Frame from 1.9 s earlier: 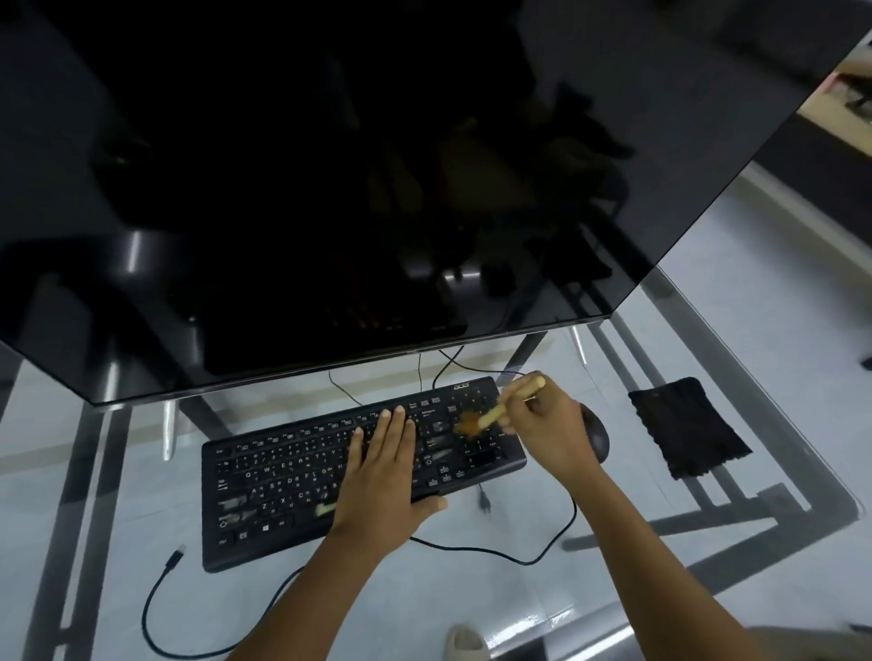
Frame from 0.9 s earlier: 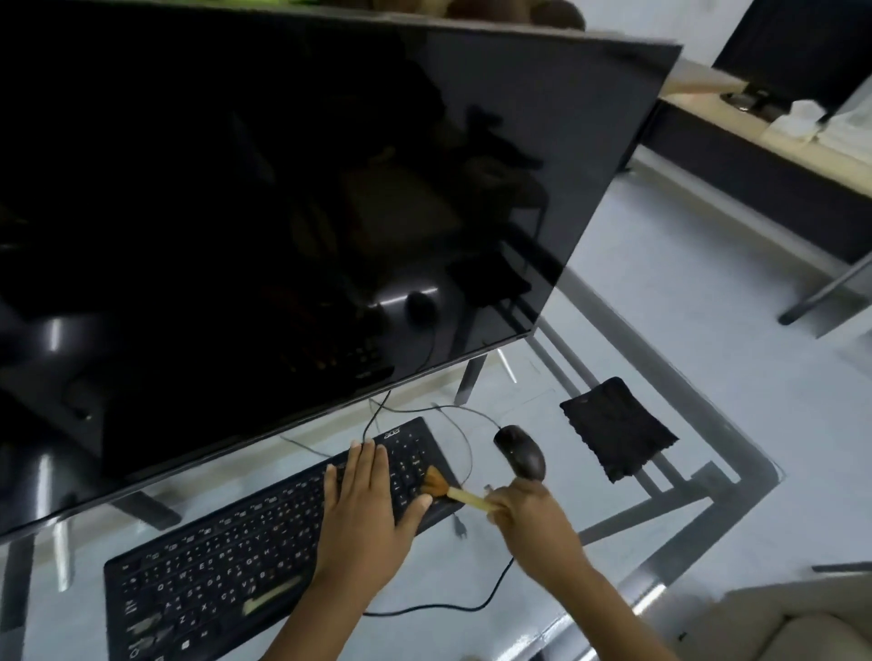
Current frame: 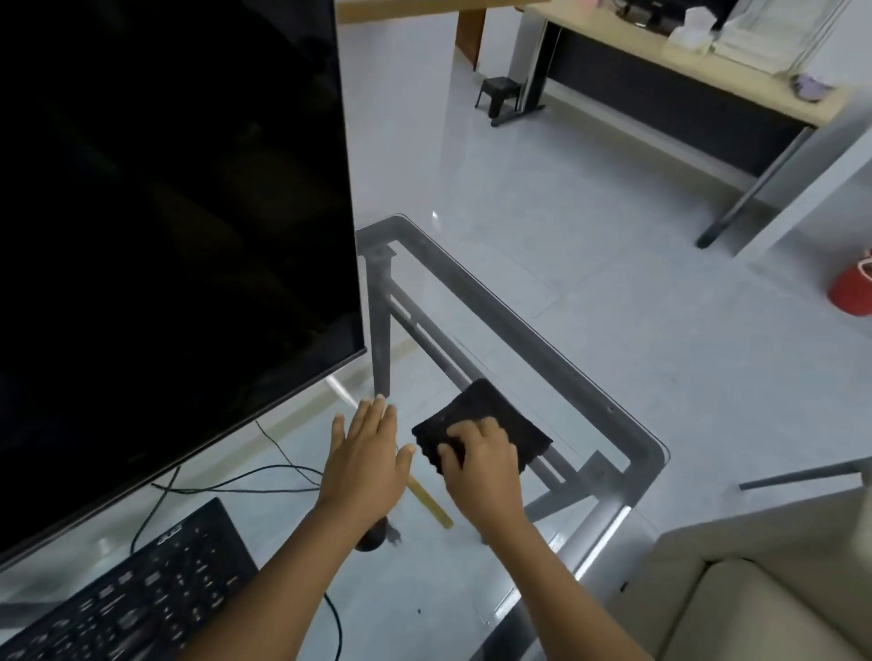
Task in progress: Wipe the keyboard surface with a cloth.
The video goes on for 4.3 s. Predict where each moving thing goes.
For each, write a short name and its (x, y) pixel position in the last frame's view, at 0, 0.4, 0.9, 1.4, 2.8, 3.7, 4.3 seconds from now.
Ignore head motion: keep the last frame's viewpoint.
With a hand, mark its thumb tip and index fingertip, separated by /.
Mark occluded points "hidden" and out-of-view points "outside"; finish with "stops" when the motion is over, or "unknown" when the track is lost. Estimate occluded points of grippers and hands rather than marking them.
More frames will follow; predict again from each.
black cleaning cloth: (482, 428) (491, 435) (429, 448) outside outside outside outside
left hand: (410, 435)/(391, 395) (457, 420)/(453, 408) (410, 431)/(410, 427) outside outside outside outside
right hand: (442, 448)/(449, 434) (494, 419)/(504, 397) (455, 426)/(449, 417) (71, 624)/(60, 589) outside outside outside

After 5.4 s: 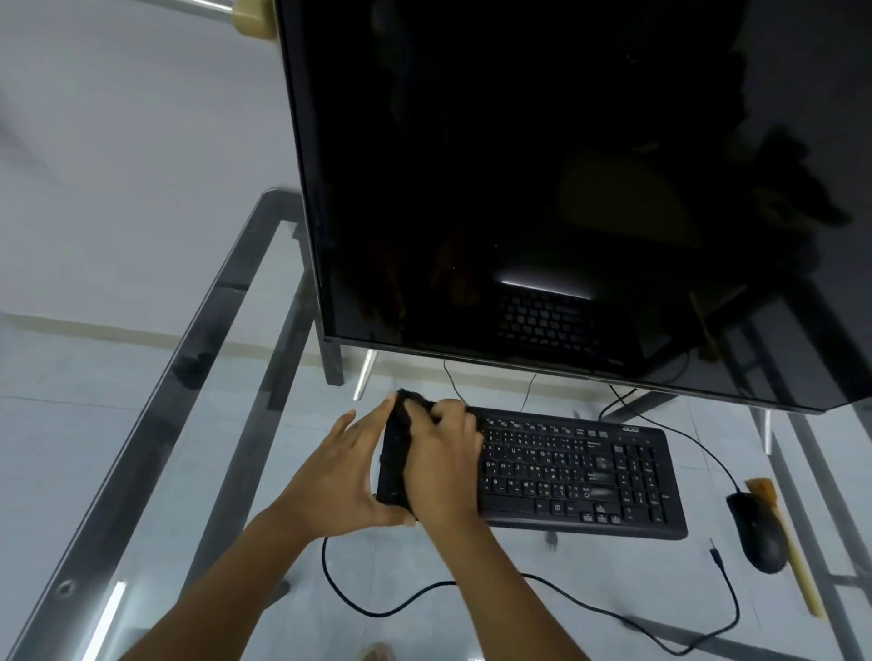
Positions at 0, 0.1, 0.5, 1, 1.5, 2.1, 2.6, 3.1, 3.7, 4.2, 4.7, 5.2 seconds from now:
black cleaning cloth: (406, 454) (425, 457) (428, 460) (446, 523) (466, 539) (498, 484) (454, 466) (449, 459) (447, 497) (470, 505) (445, 527) (460, 524)
left hand: (426, 512)/(399, 390) (430, 515)/(403, 393) (438, 523)/(411, 394) (430, 537)/(412, 396) (425, 535)/(409, 396) (440, 527)/(423, 397) (432, 525)/(414, 396) (439, 518)/(419, 392) (431, 526)/(416, 395) stops
right hand: (421, 435)/(410, 402) (437, 434)/(427, 403) (433, 428)/(420, 404) (425, 529)/(406, 509) (440, 527)/(419, 506) (509, 459)/(519, 434) (462, 447)/(467, 411) (461, 438)/(453, 404) (433, 499)/(431, 448) (474, 479)/(455, 454) (428, 528)/(415, 500) (445, 514)/(435, 489)

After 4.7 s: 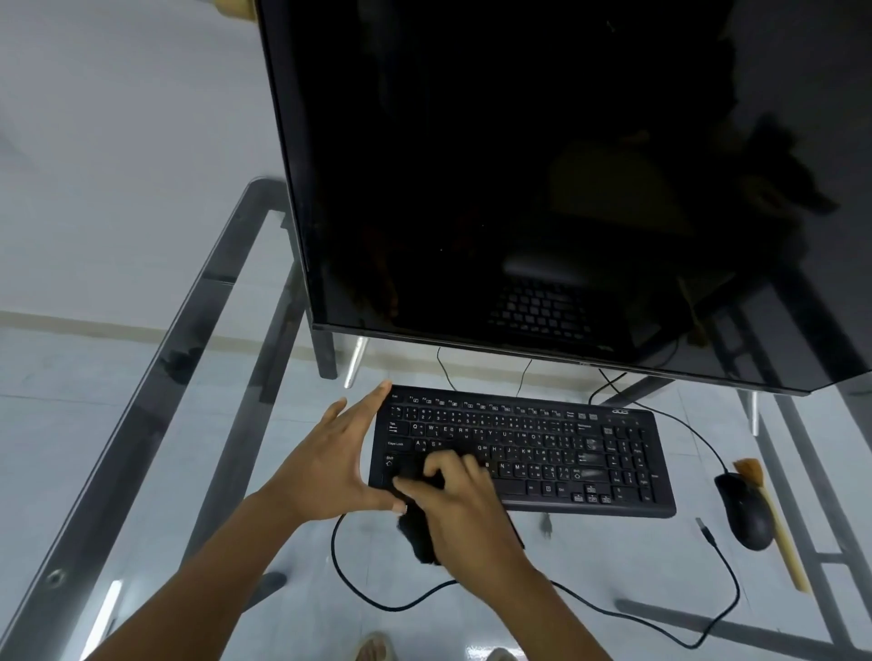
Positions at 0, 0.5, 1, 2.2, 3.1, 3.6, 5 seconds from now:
black cleaning cloth: (428, 508) (443, 505) (456, 458) (476, 493) (631, 498) (604, 483) (609, 446)
left hand: (413, 506)/(396, 379) (416, 506)/(399, 380) (418, 504)/(396, 379) (485, 417)/(486, 366) (540, 454)/(530, 409) (545, 461)/(536, 412) (542, 457)/(518, 404)
right hand: (411, 509)/(398, 483) (428, 496)/(417, 471) (462, 445)/(462, 404) (455, 491)/(458, 465) (626, 463)/(631, 466) (603, 448)/(609, 452) (629, 436)/(615, 405)

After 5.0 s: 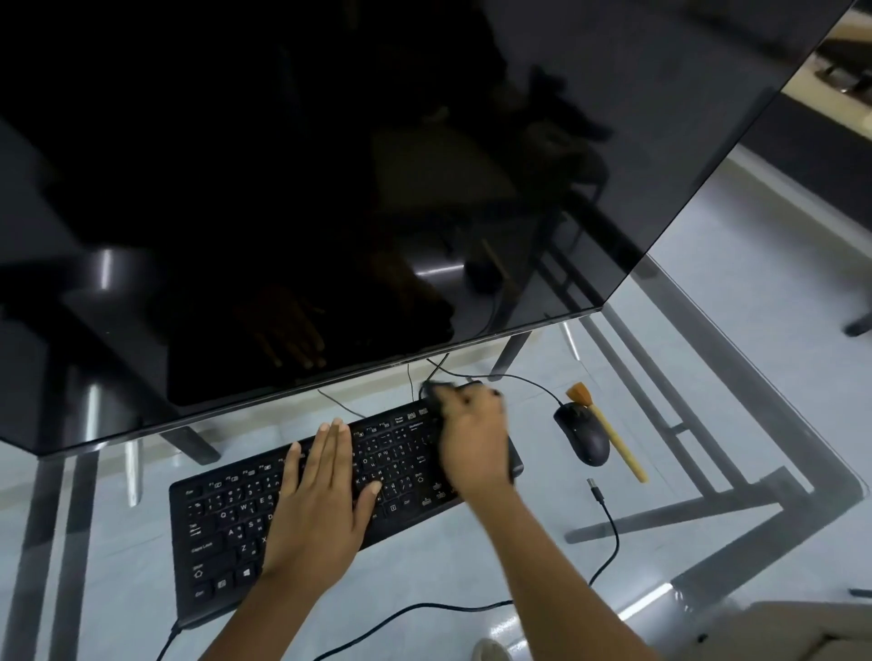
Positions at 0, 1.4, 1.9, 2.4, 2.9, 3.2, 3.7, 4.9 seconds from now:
black cleaning cloth: (443, 433) (491, 488) (435, 529) (460, 530) (484, 481) (476, 436) (462, 425) (334, 475)
left hand: (373, 479)/(340, 434) (372, 479)/(346, 433) (373, 479)/(349, 434) (370, 478)/(346, 432) (369, 483)/(344, 437) (372, 479)/(348, 432) (380, 481)/(354, 437) (242, 596)/(175, 485)
right hand: (456, 416)/(437, 390) (464, 474)/(458, 461) (402, 554)/(375, 529) (431, 542)/(414, 510) (479, 465)/(472, 427) (474, 423)/(471, 396) (466, 403)/(452, 379) (329, 444)/(328, 411)

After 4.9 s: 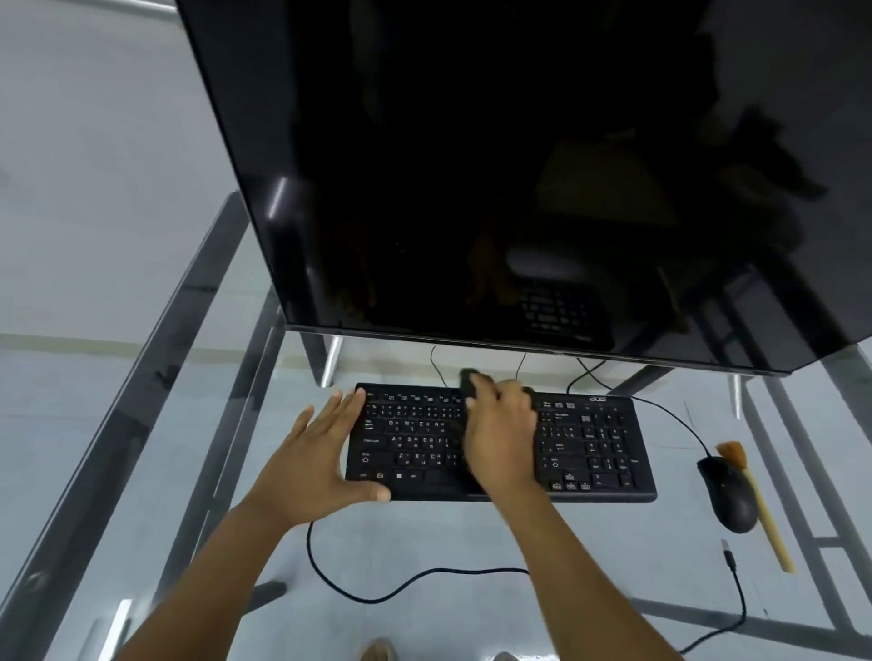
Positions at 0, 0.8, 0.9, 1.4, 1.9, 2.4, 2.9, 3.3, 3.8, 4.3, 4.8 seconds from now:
black cleaning cloth: (471, 429) (406, 462) (404, 487) (462, 501) (402, 436) (429, 426) (459, 448) (449, 468) (404, 465) (517, 457) (512, 429)
left hand: (392, 492)/(359, 385) (382, 500)/(346, 382) (381, 511)/(361, 385) (382, 504)/(358, 386) (387, 494)/(346, 385) (382, 493)/(352, 395) (382, 491)/(356, 394) (380, 494)/(356, 397) (391, 493)/(359, 386) (413, 467)/(391, 384) (464, 480)/(435, 384)
right hand: (477, 401)/(481, 373) (383, 458)/(363, 422) (373, 505)/(341, 481) (457, 477)/(433, 450) (395, 425)/(377, 396) (427, 388)/(423, 366) (464, 430)/(446, 407) (443, 457)/(420, 431) (377, 468)/(351, 435) (522, 432)/(518, 408) (522, 405)/(515, 377)

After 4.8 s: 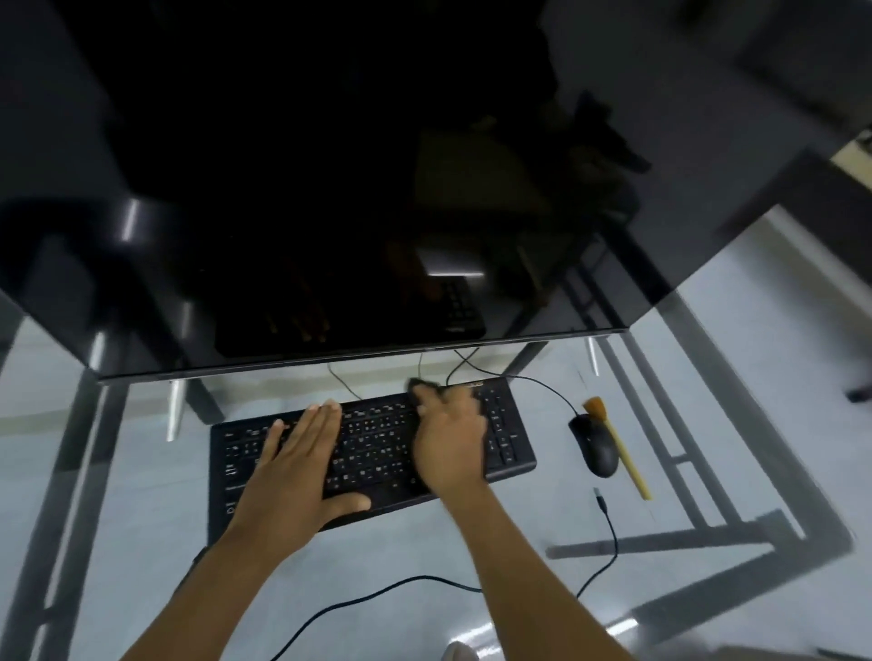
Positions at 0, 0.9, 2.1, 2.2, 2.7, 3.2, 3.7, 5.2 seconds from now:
black cleaning cloth: (424, 432) (511, 420) (518, 475) (501, 494) (463, 471) (399, 468) (344, 481) (539, 437)
left hand: (374, 497)/(336, 401) (474, 484)/(449, 391) (473, 492)/(441, 396) (478, 495)/(444, 396) (348, 466)/(296, 409) (323, 481)/(279, 415) (307, 527)/(268, 412) (516, 413)/(507, 396)
right hand: (430, 406)/(421, 379) (518, 409)/(508, 381) (506, 465)/(506, 422) (460, 496)/(464, 445) (455, 461)/(448, 420) (385, 472)/(373, 422) (337, 480)/(314, 432) (570, 401)/(577, 389)

